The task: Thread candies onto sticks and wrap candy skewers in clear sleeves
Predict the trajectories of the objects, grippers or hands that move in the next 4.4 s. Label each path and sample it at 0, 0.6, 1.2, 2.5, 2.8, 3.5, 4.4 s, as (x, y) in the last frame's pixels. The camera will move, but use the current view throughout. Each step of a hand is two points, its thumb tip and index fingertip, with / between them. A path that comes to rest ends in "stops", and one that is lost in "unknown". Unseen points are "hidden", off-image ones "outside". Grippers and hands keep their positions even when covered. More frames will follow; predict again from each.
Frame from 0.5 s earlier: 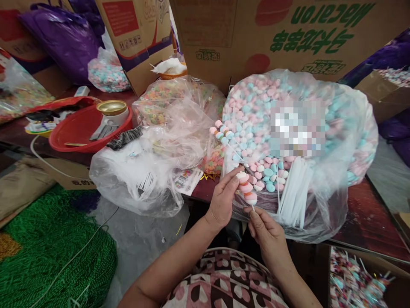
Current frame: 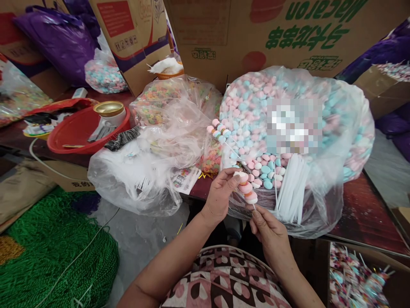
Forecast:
pink and white candy skewer: (246, 187) (244, 187) (224, 127) (227, 124) stops
white plastic stick: hidden hidden hidden hidden (308, 182) (256, 190) (278, 211)
round blue candy: hidden hidden (251, 196) (251, 196) (251, 196) (251, 196) (254, 188)
left hand: (242, 175)/(241, 171) (233, 173)/(238, 163) (234, 184)/(239, 177) (241, 189)/(247, 185) (242, 187)/(249, 185) (247, 188)/(247, 185) (261, 189)/(258, 183)
right hand: (252, 211)/(244, 206) (254, 209)/(247, 204) (238, 132)/(232, 133) (278, 181)/(280, 168) (301, 177)/(293, 172) (258, 197)/(258, 196) (275, 192)/(263, 190)

